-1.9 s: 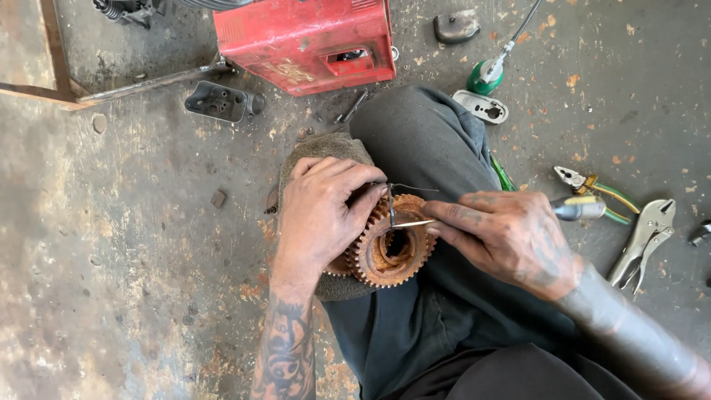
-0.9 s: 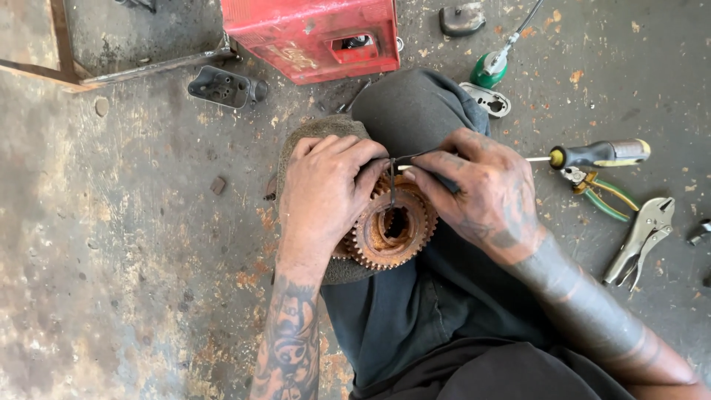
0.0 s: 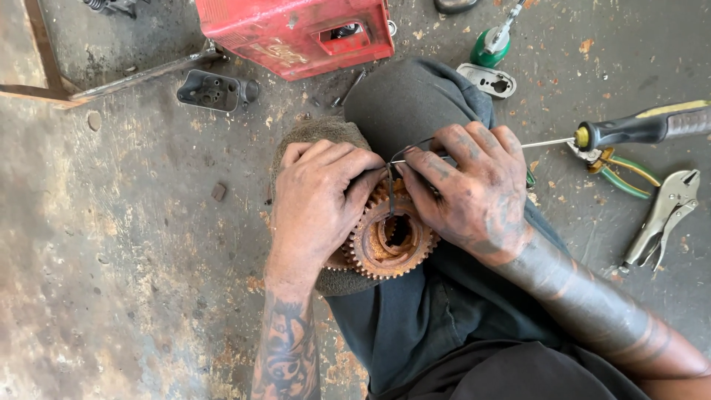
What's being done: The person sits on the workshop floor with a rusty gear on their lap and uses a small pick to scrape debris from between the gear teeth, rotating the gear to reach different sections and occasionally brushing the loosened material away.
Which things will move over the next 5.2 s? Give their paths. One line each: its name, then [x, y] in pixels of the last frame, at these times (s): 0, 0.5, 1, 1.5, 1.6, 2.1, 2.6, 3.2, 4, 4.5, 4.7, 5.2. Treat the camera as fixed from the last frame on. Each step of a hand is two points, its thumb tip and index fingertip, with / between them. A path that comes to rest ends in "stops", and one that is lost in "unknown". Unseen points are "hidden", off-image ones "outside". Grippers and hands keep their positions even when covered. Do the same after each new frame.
zip-tied bundle of rusty gears: [388, 233] [388, 233] [389, 231] [394, 230] [395, 230] [396, 232] [396, 231] [389, 241] [384, 252] [387, 246] [388, 244] [385, 251]
long screwdriver with black and yellow handle: [555, 141] [552, 130] [554, 142] [558, 111] [558, 102] [545, 80] [539, 79] [546, 107] [553, 117] [547, 108] [557, 136] [566, 225]
left hand: [379, 177]/[378, 169] [377, 179]/[382, 169] [378, 178]/[382, 169] [380, 179]/[387, 168] [381, 179]/[387, 168] [384, 182]/[389, 173] [385, 185]/[389, 174] [378, 191]/[384, 177] [377, 194]/[376, 192] [381, 191]/[375, 181] [387, 187]/[383, 179] [381, 193]/[381, 181]
right hand: [404, 157]/[409, 152] [410, 157]/[408, 152] [405, 159]/[408, 153] [412, 156]/[404, 151] [415, 163]/[402, 152] [411, 168]/[402, 158] [415, 182]/[403, 161] [422, 178]/[403, 174] [406, 184]/[400, 183] [424, 185]/[402, 185] [474, 184]/[451, 177] [596, 201]/[598, 196]

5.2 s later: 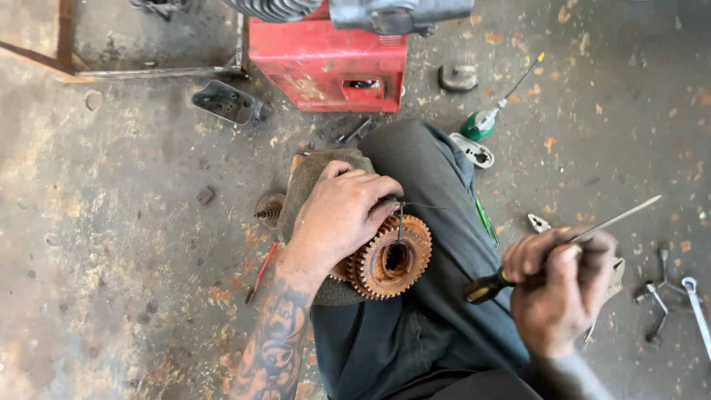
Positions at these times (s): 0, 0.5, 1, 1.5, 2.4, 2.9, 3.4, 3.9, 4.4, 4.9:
long screwdriver with black and yellow handle: [544, 256] [517, 250] [506, 258] [508, 219] [517, 208] [533, 183] [542, 181] [541, 194] [537, 193] [548, 180]
left hand: [393, 206]/[394, 196] [391, 204]/[391, 196] [390, 201]/[392, 194] [389, 199]/[395, 191] [388, 204]/[399, 193] [389, 203]/[399, 193] [391, 205]/[397, 198] [385, 210]/[396, 206] [381, 214]/[389, 214] [391, 212]/[392, 213]
right hand: [569, 239]/[571, 235] [509, 249]/[507, 212] [427, 241]/[418, 213] [415, 211]/[416, 199] [419, 208]/[416, 194] [419, 206]/[411, 190] [422, 218]/[411, 198] [425, 218]/[410, 205] [419, 216]/[407, 210] [418, 209]/[417, 215]

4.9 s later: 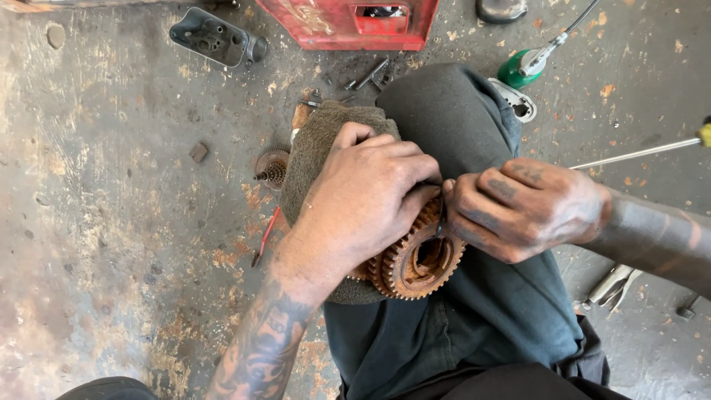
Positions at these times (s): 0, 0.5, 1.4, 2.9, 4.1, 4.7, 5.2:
zip-tied bundle of rusty gears: [414, 254] [415, 250] [416, 260] [424, 243] [434, 241] [438, 245] [434, 248]
long screwdriver with black and yellow handle: [644, 152] [639, 123] [667, 241] [640, 203] [629, 204] [639, 202] [642, 192]
left hand: [424, 188]/[425, 189] [432, 196]/[436, 185] [450, 187]/[443, 183] [459, 168]/[452, 167] [460, 169]/[454, 171] [454, 175]/[444, 181] [455, 175]/[448, 179]
right hand: [456, 184]/[455, 191] [484, 186]/[472, 195] outside [491, 200]/[478, 178] [480, 204]/[465, 181] [466, 200]/[465, 186] [464, 191]/[466, 184]

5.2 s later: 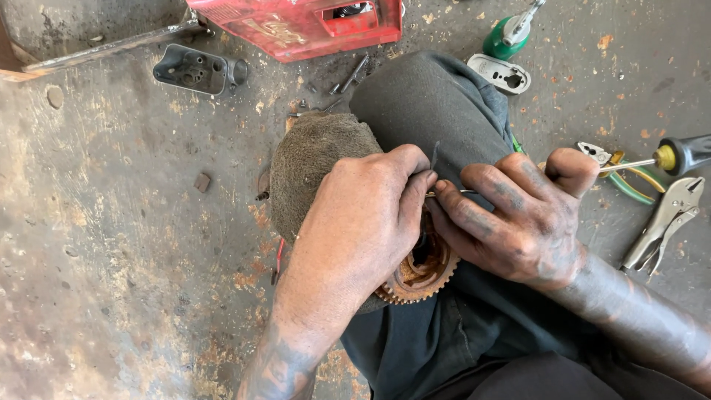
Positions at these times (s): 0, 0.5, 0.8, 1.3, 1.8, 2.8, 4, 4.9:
long screwdriver with black and yellow handle: [624, 166] [617, 154] [617, 156] [625, 152] [628, 145] [632, 144] [649, 157] [613, 139]
left hand: [424, 180]/[419, 184] [422, 179]/[414, 186] [421, 176]/[415, 184] [419, 178]/[415, 187] [416, 180]/[415, 190] [403, 203]/[411, 201] [420, 197]/[425, 196] [425, 198]/[427, 196]
right hand: [442, 190]/[441, 184] [437, 188]/[444, 186] [438, 187]/[437, 184] [456, 199]/[441, 186] [449, 199]/[444, 189] [457, 195]/[452, 189] [462, 173]/[465, 184] [452, 206]/[454, 199]

